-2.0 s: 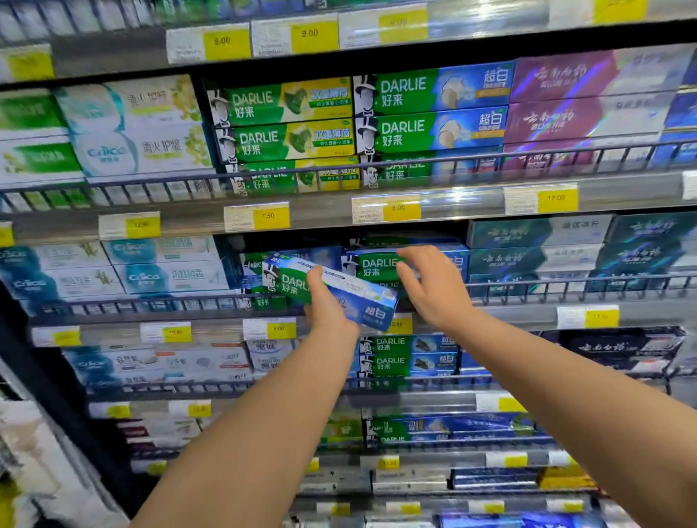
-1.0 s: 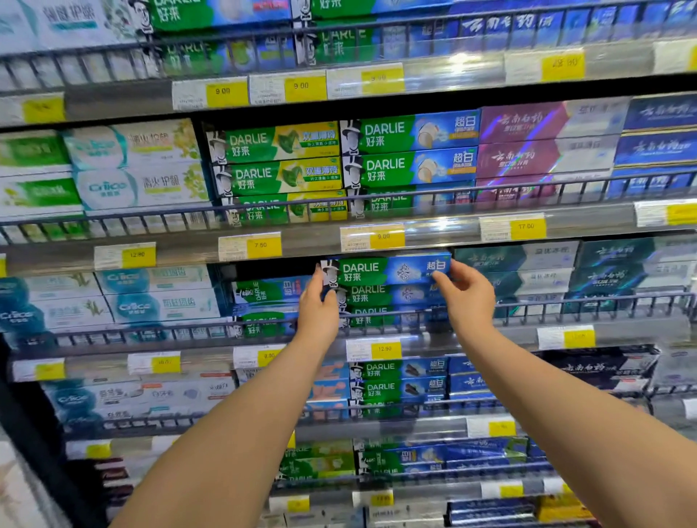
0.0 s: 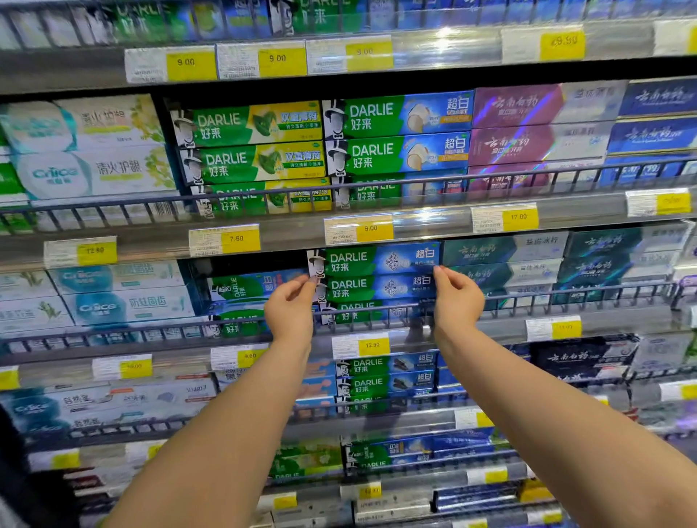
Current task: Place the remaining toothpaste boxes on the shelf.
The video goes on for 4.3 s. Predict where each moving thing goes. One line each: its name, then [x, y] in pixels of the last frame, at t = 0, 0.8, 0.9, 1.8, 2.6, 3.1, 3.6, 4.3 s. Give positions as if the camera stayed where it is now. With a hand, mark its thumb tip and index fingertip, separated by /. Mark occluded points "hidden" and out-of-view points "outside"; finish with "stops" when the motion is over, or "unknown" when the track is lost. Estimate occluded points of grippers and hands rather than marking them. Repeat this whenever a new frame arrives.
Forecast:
left hand: [313, 281]/[306, 279] [313, 284]/[306, 282] [315, 294]/[309, 293] outside outside outside outside outside
right hand: [439, 268]/[437, 268] [450, 274]/[447, 275] [451, 284]/[452, 291] outside outside outside outside outside

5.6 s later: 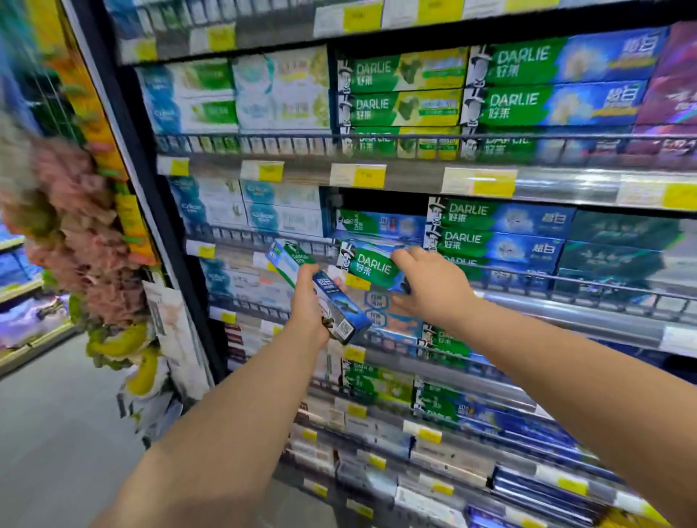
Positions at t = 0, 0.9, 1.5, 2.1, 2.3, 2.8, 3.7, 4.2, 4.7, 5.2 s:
Darlie charcoal toothpaste box: [381, 267] [370, 232] stops
Darlie charcoal toothpaste box: [318, 291] [315, 262] [312, 247] [374, 212] [380, 214] [373, 214] stops
left hand: [324, 268]/[336, 281] [319, 240]/[329, 248] [301, 216]/[321, 241] [309, 229]/[312, 216] [312, 233]/[312, 218] [325, 221]/[325, 211] [324, 215]/[322, 213] [324, 222]/[319, 223] [326, 229]/[326, 234] [332, 226]/[327, 229]
right hand: [389, 293]/[393, 256] [369, 254]/[368, 225] [336, 247]/[352, 227] [400, 234]/[413, 217] [403, 231]/[422, 217] [402, 214]/[426, 213] [422, 230]/[423, 230] [415, 233]/[417, 235] [415, 249]/[416, 249] [433, 250]/[437, 246]

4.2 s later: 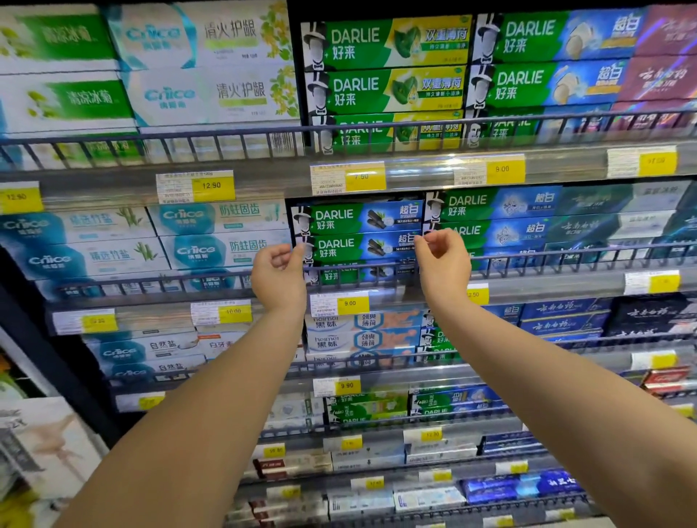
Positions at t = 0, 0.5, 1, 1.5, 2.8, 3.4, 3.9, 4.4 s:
left hand: [299, 243]/[290, 247] [301, 253]/[298, 257] [313, 247]/[306, 252] [461, 283]/[454, 243] [584, 273]/[577, 230] [601, 266]/[578, 226] [685, 261]/[679, 217] outside/[685, 219]
right hand: [421, 236]/[423, 238] [418, 254]/[413, 253] [441, 252]/[438, 246] [510, 276]/[532, 245] [626, 262]/[641, 234] [644, 263]/[630, 243] outside outside

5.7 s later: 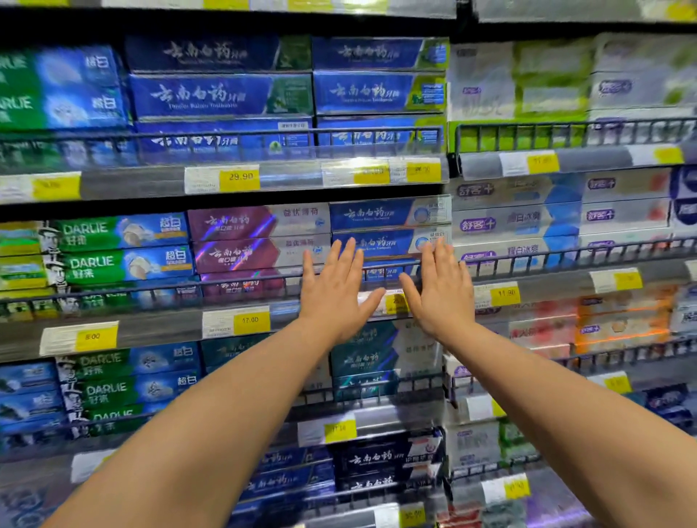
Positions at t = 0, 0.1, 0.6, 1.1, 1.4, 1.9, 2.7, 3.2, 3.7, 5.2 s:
left hand: [383, 287]/[359, 245] [383, 287]/[359, 244] [367, 287]/[349, 241] [265, 295]/[236, 255] [267, 294]/[238, 257] [156, 309]/[128, 270] [87, 319]/[86, 276] [52, 312]/[36, 272] outside outside
right hand: [403, 274]/[428, 240] [402, 273]/[428, 240] [384, 276]/[401, 239] [305, 290]/[321, 248] [303, 290]/[318, 248] [207, 311]/[216, 275] [162, 306]/[187, 263] [92, 308]/[114, 265] [26, 319]/[51, 278] outside

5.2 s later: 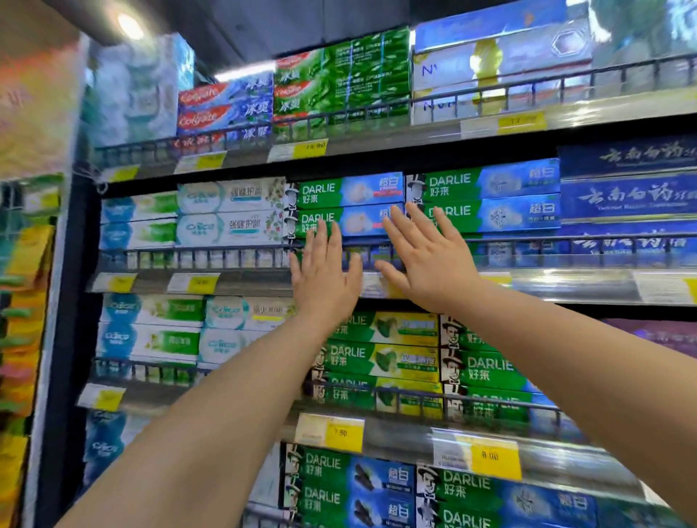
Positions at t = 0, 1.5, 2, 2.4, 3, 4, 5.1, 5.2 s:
left hand: [354, 254]/[331, 221] [465, 248]/[452, 204] [469, 250]/[452, 205] [389, 241]/[358, 205] [323, 244]/[295, 225] [675, 231]/[652, 215] outside outside
right hand: [377, 261]/[386, 212] [505, 262]/[531, 217] [509, 268]/[529, 213] [420, 268]/[430, 225] [359, 266]/[373, 213] outside outside outside

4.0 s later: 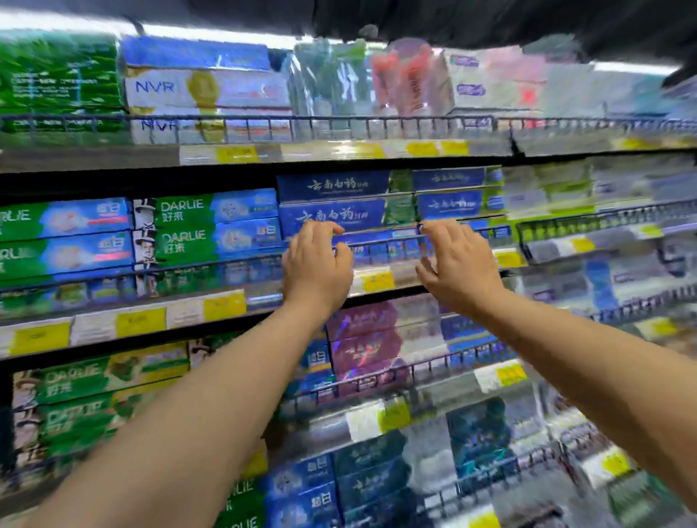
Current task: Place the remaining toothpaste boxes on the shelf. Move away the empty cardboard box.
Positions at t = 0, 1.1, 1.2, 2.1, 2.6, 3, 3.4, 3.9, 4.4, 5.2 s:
left hand: [339, 245]/[336, 232] [461, 213]/[435, 185] [463, 214]/[436, 190] [526, 289]/[521, 286] outside outside outside outside unknown
right hand: [421, 263]/[426, 246] [494, 206]/[498, 179] [493, 205]/[496, 181] [567, 303]/[564, 295] outside outside outside outside outside unknown

